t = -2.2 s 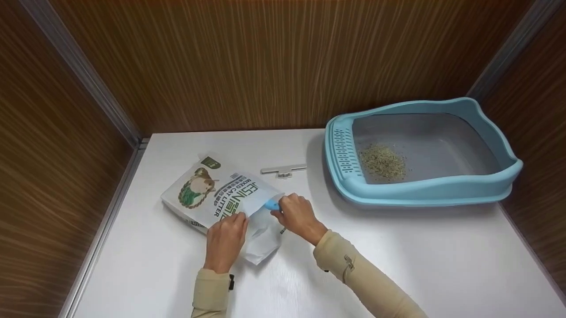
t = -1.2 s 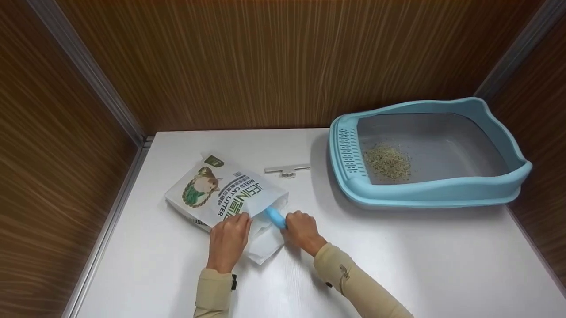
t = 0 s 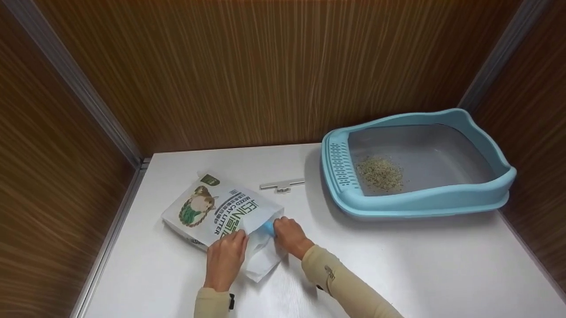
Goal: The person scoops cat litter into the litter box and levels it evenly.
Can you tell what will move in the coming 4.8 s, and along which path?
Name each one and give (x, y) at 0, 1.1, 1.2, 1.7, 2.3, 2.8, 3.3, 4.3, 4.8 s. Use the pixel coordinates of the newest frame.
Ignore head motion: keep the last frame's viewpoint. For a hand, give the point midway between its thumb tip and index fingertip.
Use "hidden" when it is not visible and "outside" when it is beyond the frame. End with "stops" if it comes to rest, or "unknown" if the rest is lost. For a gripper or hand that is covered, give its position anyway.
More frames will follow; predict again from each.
blue plastic scoop: (267, 227) (268, 228) (270, 228) (278, 229) (284, 232) (296, 229) (307, 214) (319, 189) (328, 180)
right hand: (283, 231) (303, 239) (306, 240) (317, 240) (333, 241) (348, 235) (359, 225) (371, 206) (377, 197)

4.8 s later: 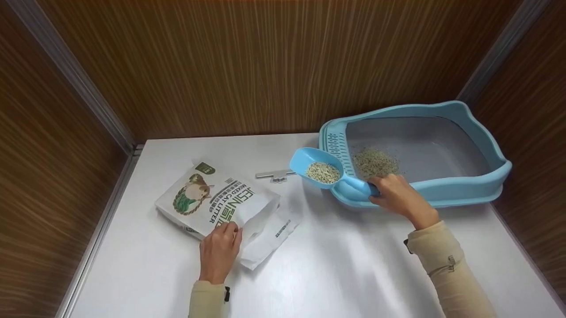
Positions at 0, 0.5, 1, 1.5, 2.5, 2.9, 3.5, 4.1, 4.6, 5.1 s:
blue plastic scoop: (325, 171) (336, 161) (340, 159) (348, 155) (364, 152) (373, 152) (386, 149) (400, 153) (417, 135) (416, 141)
right hand: (374, 189) (383, 182) (385, 179) (394, 177) (408, 170) (414, 168) (425, 164) (441, 159) (457, 148) (459, 152)

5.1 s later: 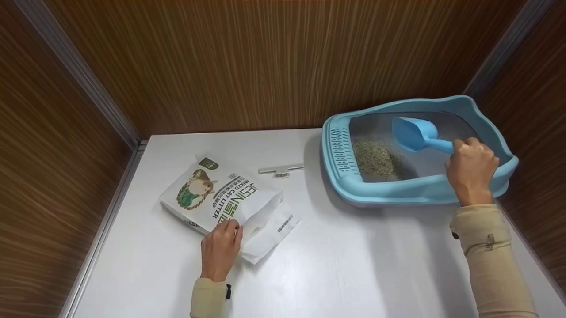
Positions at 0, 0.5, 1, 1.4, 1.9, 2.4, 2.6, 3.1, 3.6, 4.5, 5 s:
blue plastic scoop: (420, 136) (400, 141) (369, 148) (333, 182) (296, 220) (283, 220) (278, 220) (275, 220) (272, 223) (265, 219) (256, 220)
right hand: (463, 147) (447, 154) (415, 167) (382, 193) (343, 223) (327, 222) (322, 222) (317, 221) (315, 224) (302, 215) (284, 214)

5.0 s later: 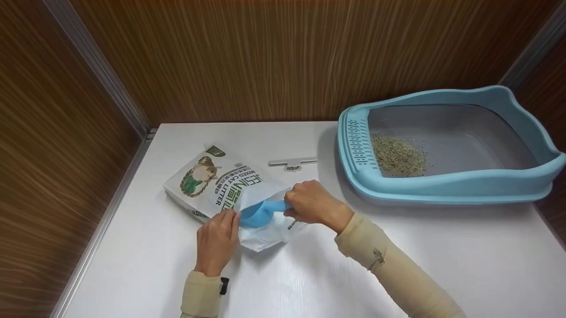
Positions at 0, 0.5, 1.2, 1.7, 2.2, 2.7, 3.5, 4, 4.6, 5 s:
blue plastic scoop: (263, 212) (254, 212) (252, 209) (252, 209) (258, 213) (259, 213) (262, 212) (267, 208) (273, 206) (281, 206)
right hand: (293, 208) (282, 211) (269, 209) (268, 210) (286, 222) (285, 221) (291, 220) (303, 218) (314, 218) (324, 221)

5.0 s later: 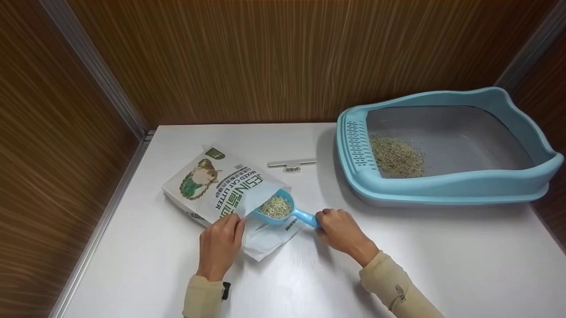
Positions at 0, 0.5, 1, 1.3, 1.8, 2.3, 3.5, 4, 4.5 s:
blue plastic scoop: (281, 208) (288, 206) (297, 206) (301, 206) (309, 204) (322, 184) (350, 151) (363, 143) (364, 144)
right hand: (325, 222) (332, 223) (343, 226) (350, 224) (359, 221) (369, 208) (399, 180) (409, 174) (411, 175)

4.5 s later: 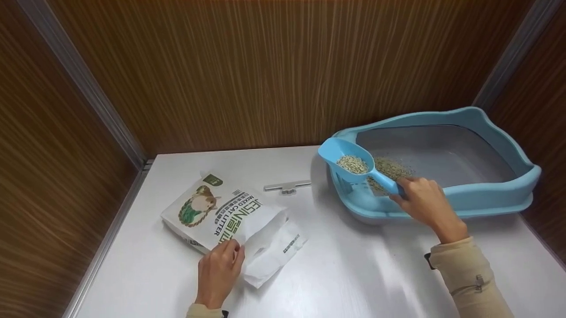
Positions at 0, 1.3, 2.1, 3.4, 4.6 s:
blue plastic scoop: (355, 164) (368, 166) (372, 165) (400, 152) (412, 160)
right hand: (401, 192) (413, 192) (417, 191) (444, 176) (456, 175)

